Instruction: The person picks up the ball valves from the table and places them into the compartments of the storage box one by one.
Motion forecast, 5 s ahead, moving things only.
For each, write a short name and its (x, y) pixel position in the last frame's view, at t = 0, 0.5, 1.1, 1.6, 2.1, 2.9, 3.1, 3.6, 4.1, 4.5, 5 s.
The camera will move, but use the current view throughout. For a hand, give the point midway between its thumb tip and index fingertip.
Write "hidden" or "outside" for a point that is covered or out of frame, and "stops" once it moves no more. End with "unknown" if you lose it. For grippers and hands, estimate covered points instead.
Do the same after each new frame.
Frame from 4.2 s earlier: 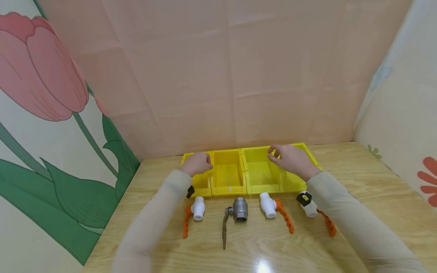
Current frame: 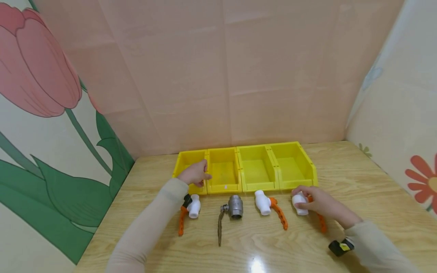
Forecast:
white ball valve with orange handle: (302, 203) (301, 203) (301, 201) (303, 168) (294, 145) (283, 150) (283, 150) (283, 153) (282, 155) (282, 158) (282, 162)
right hand: (301, 202) (300, 202) (303, 197) (308, 163) (300, 139) (290, 146) (289, 146) (288, 149) (286, 152) (285, 155) (284, 159)

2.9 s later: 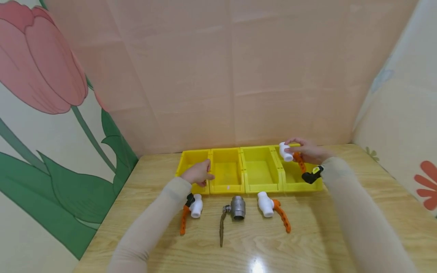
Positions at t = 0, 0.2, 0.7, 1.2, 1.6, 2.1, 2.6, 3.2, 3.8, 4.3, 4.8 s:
white ball valve with orange handle: (287, 152) (288, 152) (288, 154) (286, 157) (286, 160) (286, 163) stops
right hand: (294, 147) (294, 148) (292, 151) (290, 154) (289, 157) (288, 160) (289, 163) (289, 163) (290, 163) (291, 163) (290, 158)

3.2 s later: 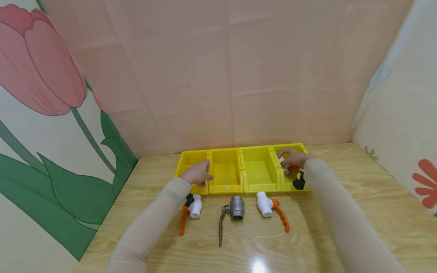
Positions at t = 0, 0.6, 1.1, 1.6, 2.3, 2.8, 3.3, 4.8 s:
right hand: (288, 163) (289, 162) (290, 162) (289, 158) (285, 146) (277, 175) (270, 199) (264, 205)

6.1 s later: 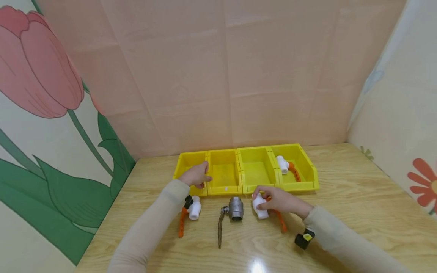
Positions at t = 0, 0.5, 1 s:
white ball valve with orange handle: (262, 206) (259, 186) (253, 151)
right hand: (263, 203) (262, 182) (259, 144)

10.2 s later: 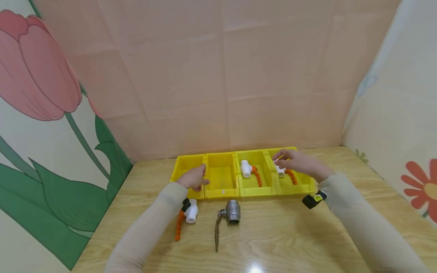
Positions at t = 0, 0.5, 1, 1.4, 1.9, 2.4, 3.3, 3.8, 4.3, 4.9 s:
left hand: (216, 180) (216, 180) (216, 180) (215, 180) (222, 175) (240, 201) (242, 211) (249, 207) (249, 212) (252, 213)
right hand: (282, 163) (284, 172) (282, 173) stops

